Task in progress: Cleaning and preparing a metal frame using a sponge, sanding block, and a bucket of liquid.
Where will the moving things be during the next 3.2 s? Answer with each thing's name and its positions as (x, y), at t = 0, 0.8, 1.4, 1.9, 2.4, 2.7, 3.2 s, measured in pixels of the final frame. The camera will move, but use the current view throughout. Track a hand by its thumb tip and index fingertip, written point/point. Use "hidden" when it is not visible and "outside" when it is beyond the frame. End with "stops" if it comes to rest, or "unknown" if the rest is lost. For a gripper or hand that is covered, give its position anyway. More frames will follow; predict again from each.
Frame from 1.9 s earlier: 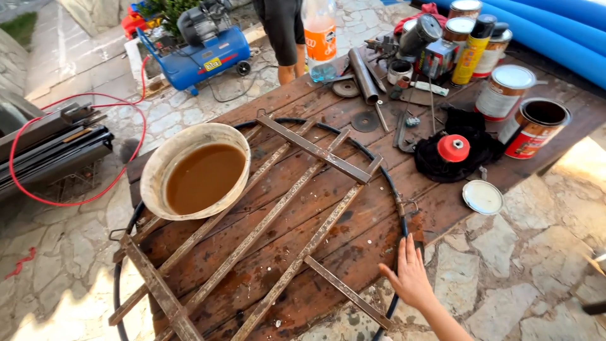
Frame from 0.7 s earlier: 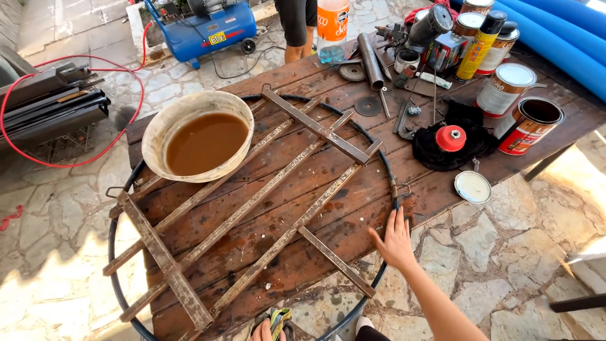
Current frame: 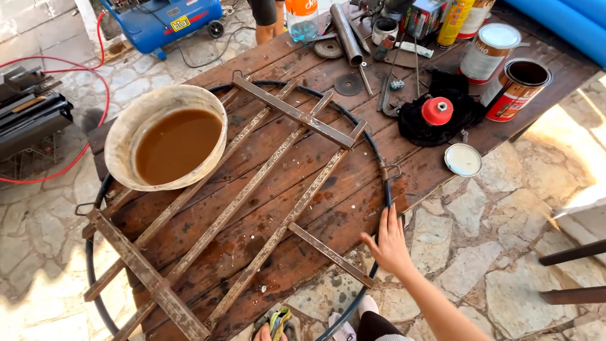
round metal frame with crossbars: (239, 204) (239, 204) (239, 204) (239, 204) (239, 204) (244, 197) (269, 190)
black sanding pad: (398, 222) (395, 203) (422, 231) (480, 205) (501, 178) (504, 169) (522, 177)
gray and yellow cloth: (276, 324) (273, 328) (290, 287) (316, 224) (386, 202) (376, 248) (385, 207)
right hand: (360, 233)/(383, 206) (359, 217)/(385, 192) (443, 221)/(428, 205) (509, 190)/(484, 177) (528, 159)/(497, 154) (532, 146)/(498, 141) (555, 154)/(514, 153)

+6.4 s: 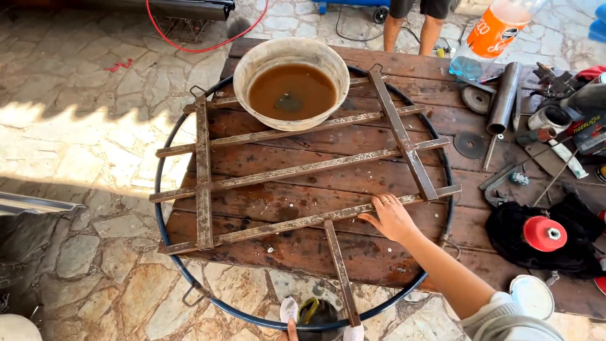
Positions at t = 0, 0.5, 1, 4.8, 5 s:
round metal frame with crossbars: (303, 180) (308, 182) (318, 179) (288, 178) (288, 178)
black sanding pad: (288, 101) (288, 101) (288, 101) (349, 103) (366, 109)
right hand: (360, 216)/(371, 199) (361, 220)/(374, 208) (352, 230)/(372, 220) (359, 86)/(359, 91) (379, 102)/(379, 107)

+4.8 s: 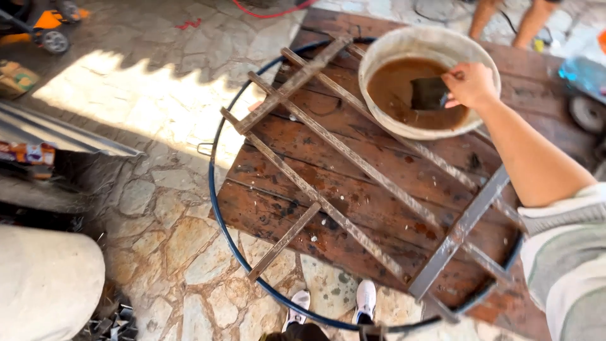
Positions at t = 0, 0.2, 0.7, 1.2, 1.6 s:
black sanding pad: (429, 94) (450, 104) (504, 309) (413, 328) (424, 329)
gray and yellow cloth: hidden hidden (223, 268) (240, 234) (239, 234)
right hand: (447, 75)/(445, 80) (468, 97)/(468, 103) (558, 332)/outside (446, 340)/outside (437, 338)/outside

